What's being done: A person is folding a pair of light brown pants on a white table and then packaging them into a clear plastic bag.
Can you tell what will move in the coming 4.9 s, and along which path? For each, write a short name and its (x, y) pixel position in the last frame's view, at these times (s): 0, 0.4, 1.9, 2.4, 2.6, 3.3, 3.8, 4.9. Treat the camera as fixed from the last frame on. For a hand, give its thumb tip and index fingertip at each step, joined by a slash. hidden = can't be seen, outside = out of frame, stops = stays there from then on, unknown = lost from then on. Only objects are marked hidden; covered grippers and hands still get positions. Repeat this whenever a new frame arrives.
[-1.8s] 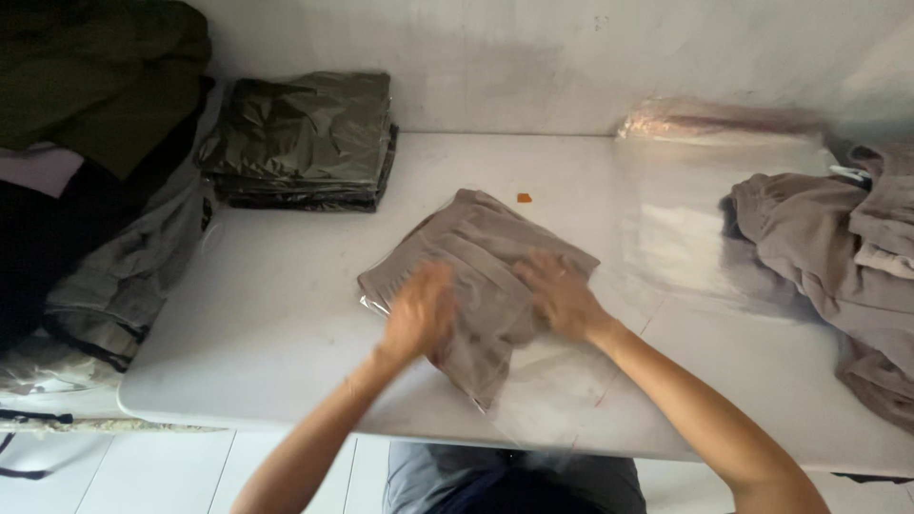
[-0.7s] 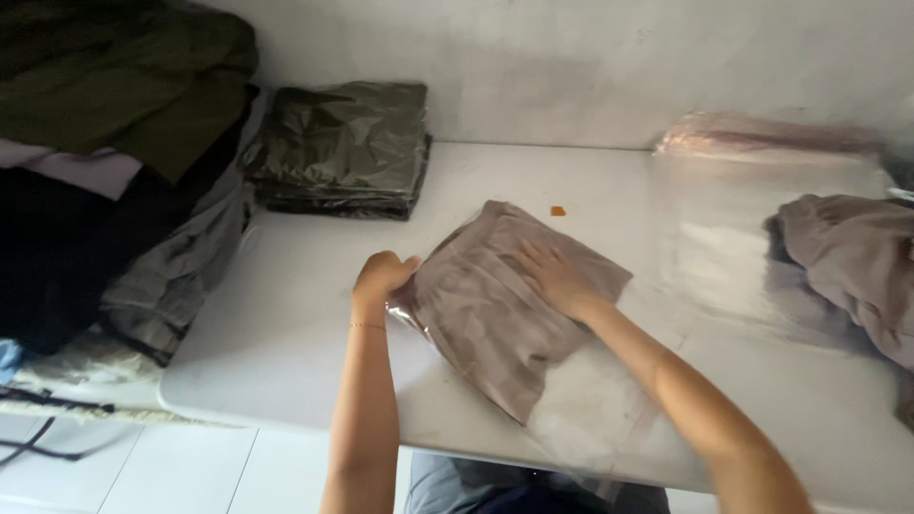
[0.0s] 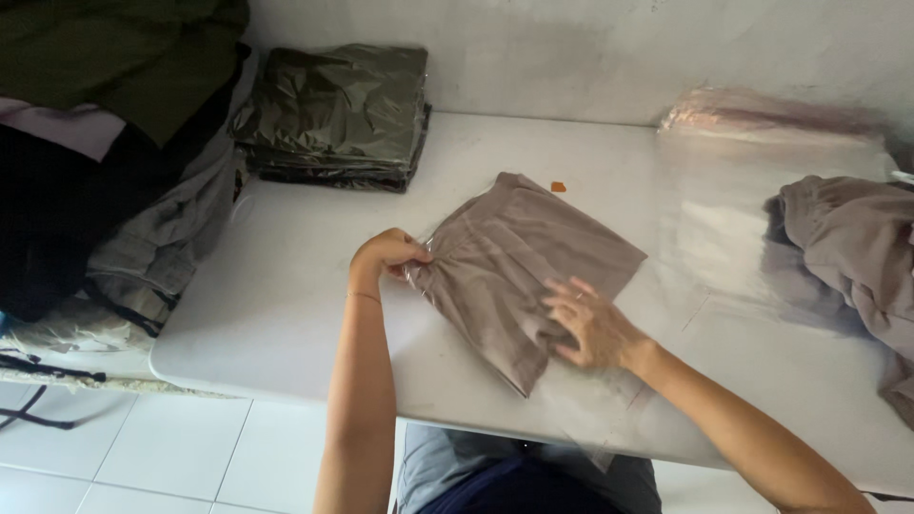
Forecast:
folded light brown pants in a clear plastic bag: (518, 276) (517, 274) (514, 278) (515, 279) (517, 276) (517, 278) (518, 279) (523, 301)
left hand: (436, 266)/(425, 264) (434, 254)/(422, 260) (430, 255)/(417, 258) (433, 257)/(421, 258) (431, 257)/(420, 259) (432, 257)/(420, 259) (431, 256)/(418, 263) (405, 297)/(412, 289)
right hand: (554, 358)/(546, 329) (530, 394)/(511, 364) (598, 316)/(595, 283) (565, 363)/(536, 348) (554, 369)/(526, 363) (530, 383)/(513, 357) (575, 444)/(533, 403) (620, 430)/(601, 416)

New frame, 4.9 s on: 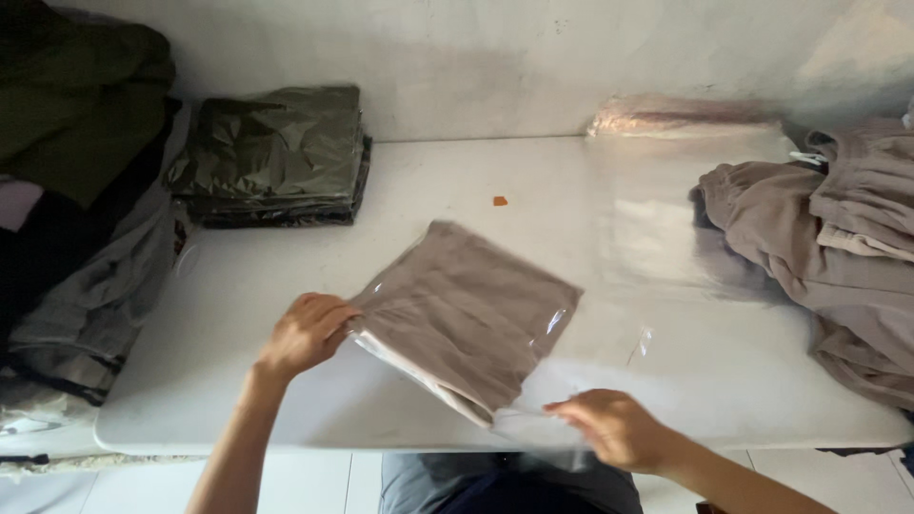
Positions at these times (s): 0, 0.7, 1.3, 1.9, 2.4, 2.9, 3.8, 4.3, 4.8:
folded light brown pants in a clear plastic bag: (466, 317) (462, 349) (473, 334) (465, 336) (464, 334) (468, 333) (474, 325) stops
left hand: (352, 329)/(358, 320) (431, 242)/(431, 244) (419, 246)/(406, 230) (409, 248)/(395, 238) (421, 240)/(429, 228) (445, 233)/(443, 230) (439, 226)/(439, 227) (437, 236)/(433, 228) (441, 243)/(422, 249)
right hand: (570, 428)/(550, 417) (609, 284)/(597, 291) (638, 268)/(621, 271) (546, 307)/(539, 274) (503, 298)/(504, 276) (531, 298)/(523, 265) (543, 276)/(561, 258) (542, 281)/(557, 259) (540, 266)/(553, 259)

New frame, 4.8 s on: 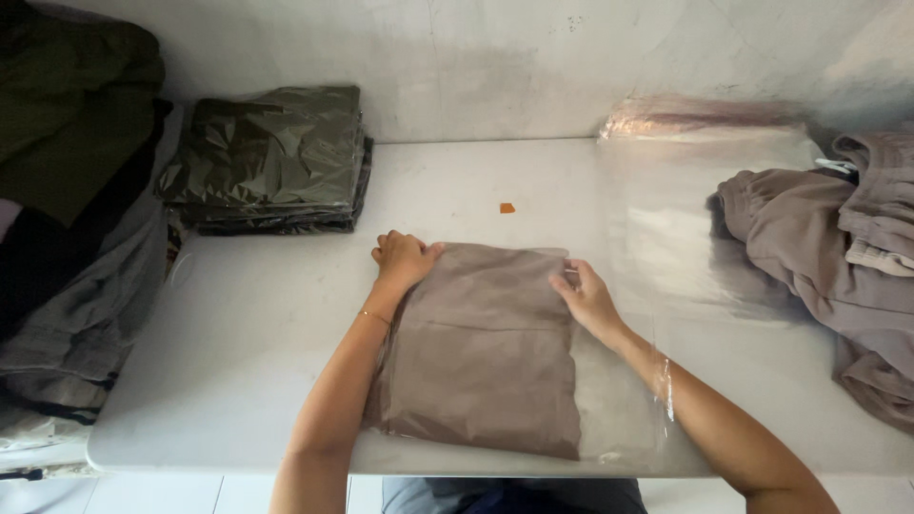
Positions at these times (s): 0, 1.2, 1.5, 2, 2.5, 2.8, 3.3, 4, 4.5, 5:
folded light brown pants in a clear plastic bag: (480, 347) (480, 333) (479, 331) (481, 327) (479, 326) (477, 327) (475, 336) (468, 325) (466, 325) (475, 323)
left hand: (444, 256)/(423, 260) (430, 221)/(434, 219) (448, 237)/(444, 235) (446, 233)/(438, 226) (468, 297)/(455, 266) (394, 239)/(392, 231) (422, 265)/(415, 233) (510, 411)/(510, 360) (532, 473)/(520, 459) (515, 463)/(512, 452)
right hand: (548, 283)/(562, 274) (554, 286)/(566, 271) (557, 287)/(562, 269) (554, 297)/(557, 277) (550, 343)/(538, 294) (542, 345)/(522, 311) (528, 400)/(501, 342) (582, 390)/(566, 342) (621, 270)/(602, 258) (608, 283)/(595, 283)

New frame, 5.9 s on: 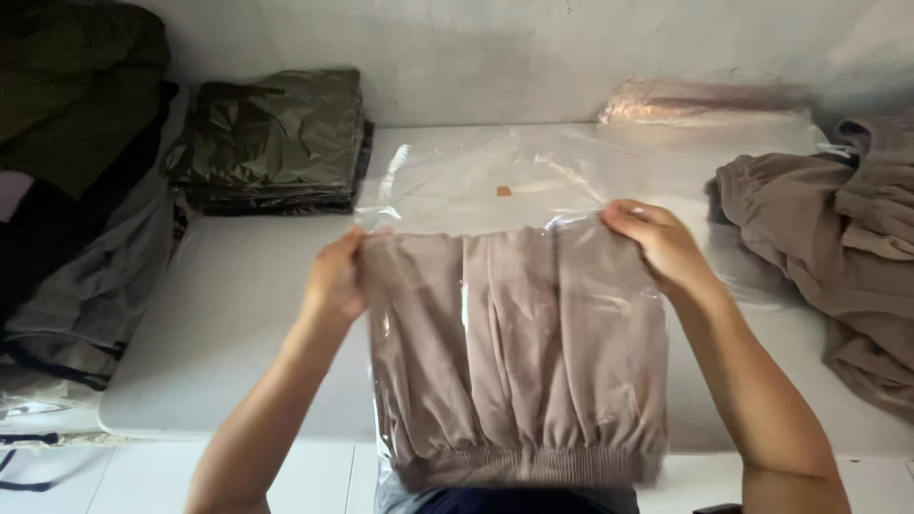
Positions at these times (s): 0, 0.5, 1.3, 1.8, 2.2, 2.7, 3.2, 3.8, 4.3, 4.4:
folded light brown pants in a clear plastic bag: (514, 350) (498, 343) (498, 334) (498, 333) (497, 331) (495, 332) (493, 337) (485, 333) stops
left hand: (359, 236)/(374, 247) (419, 250)/(405, 236) (423, 263)/(410, 253) (415, 252)/(402, 232) (415, 245)/(400, 230) (409, 243)/(399, 233) (406, 245)/(397, 245) (397, 246)/(392, 239) (393, 232)/(388, 230) (401, 239)/(393, 237)
right hand: (598, 225)/(599, 221) (559, 243)/(559, 246) (562, 247)/(566, 244) (567, 245)/(575, 241) (569, 244)/(577, 242) (561, 242)/(572, 240) (520, 290)/(535, 249) (505, 335)/(495, 294) (556, 238)/(562, 233) (556, 238)/(562, 232)

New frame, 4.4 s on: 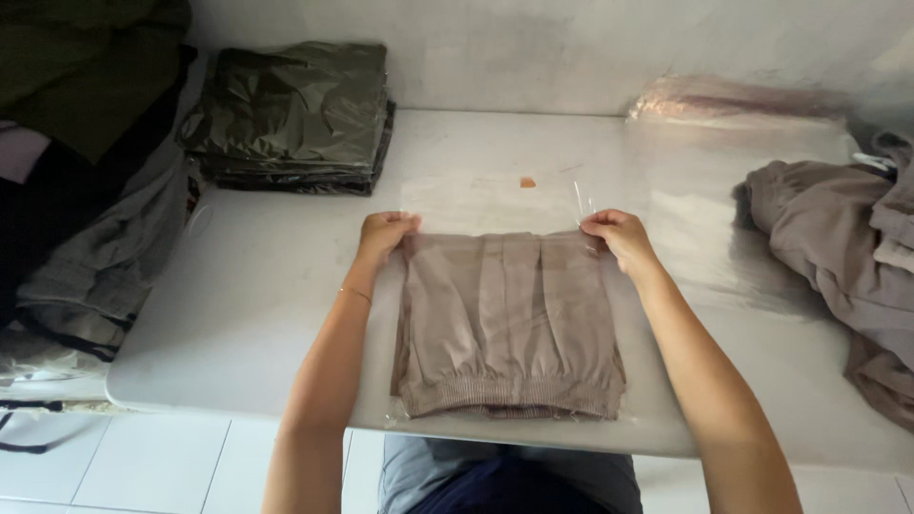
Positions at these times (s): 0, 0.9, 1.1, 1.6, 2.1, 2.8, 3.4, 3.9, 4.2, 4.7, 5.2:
folded light brown pants in a clear plastic bag: (507, 321) (500, 325) (520, 309) (561, 300) (563, 301) (561, 296) (548, 298) (546, 295) (545, 296) (538, 297) (529, 291)
left hand: (423, 225)/(414, 223) (405, 230)/(400, 226) (389, 263)/(395, 271) (444, 293)/(440, 279) (472, 295)/(468, 261) (483, 323)/(475, 278) (469, 342)/(460, 314) (473, 340)/(466, 295) (497, 360)/(481, 287) (494, 372)/(471, 297) (484, 347)/(484, 318)
right hand: (580, 234)/(586, 228) (564, 306)/(586, 276) (561, 269)/(573, 249) (602, 265)/(627, 244) (626, 251)/(641, 239) (620, 242)/(632, 227) (530, 355)/(533, 309) (666, 327)/(681, 315) (682, 365)/(684, 351) (636, 328)/(644, 299) (604, 249)/(617, 228)

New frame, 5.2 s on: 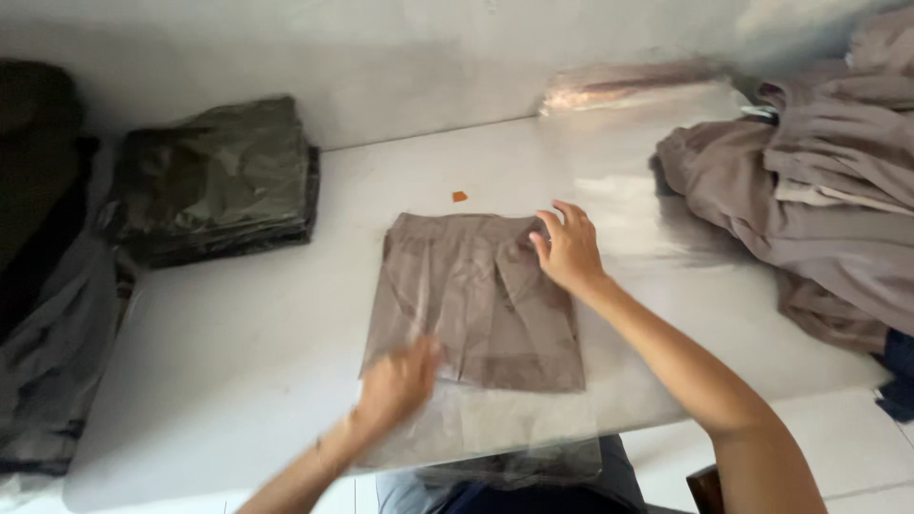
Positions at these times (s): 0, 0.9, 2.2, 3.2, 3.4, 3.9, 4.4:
left hand: (442, 368)/(437, 339) (418, 319)/(408, 286) (392, 423)/(400, 426) (370, 409)/(379, 405) (370, 370)/(381, 378) (374, 407)/(386, 405) (374, 362)/(386, 375)
right hand: (536, 246)/(542, 224) (540, 310)/(532, 300) (612, 376)/(582, 379) (603, 381)/(597, 377) (601, 337)/(598, 345) (605, 331)/(600, 336) (582, 312)/(580, 324)

